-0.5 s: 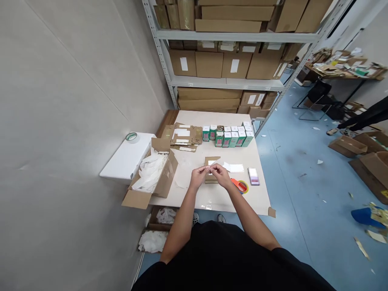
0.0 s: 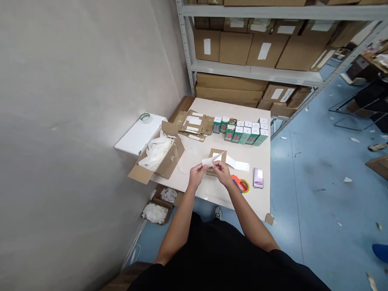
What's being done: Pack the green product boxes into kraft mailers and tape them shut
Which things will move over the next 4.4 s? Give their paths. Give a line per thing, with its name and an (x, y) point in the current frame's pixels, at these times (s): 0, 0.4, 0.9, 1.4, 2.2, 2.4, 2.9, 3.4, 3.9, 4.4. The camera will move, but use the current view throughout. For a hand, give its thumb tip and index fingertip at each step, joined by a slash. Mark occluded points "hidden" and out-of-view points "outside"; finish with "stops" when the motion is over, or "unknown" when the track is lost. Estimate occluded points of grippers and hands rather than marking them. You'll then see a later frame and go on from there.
white adhesive label: (209, 162) (180, 168) (89, 214) (91, 235) (127, 177) (163, 160) (213, 151) (215, 156) (215, 158) (215, 159)
label backing paper: (214, 160) (187, 169) (134, 189) (143, 201) hidden hidden hidden hidden hidden hidden
left hand: (208, 166)/(210, 164) (179, 171)/(181, 177) (84, 222)/(95, 219) (85, 239)/(95, 237) (129, 186)/(131, 185) (167, 171)/(166, 168) (209, 158)/(205, 158) (212, 160)/(210, 160) (213, 163)/(211, 162) (213, 167)/(215, 159)
right hand: (212, 165)/(213, 167) (189, 170)/(193, 171) (134, 189)/(139, 186) (144, 201)/(145, 200) (134, 182)/(136, 185) (165, 165)/(165, 170) (215, 157)/(214, 163) (217, 160)/(221, 160) (217, 164)/(220, 165) (219, 168)/(223, 170)

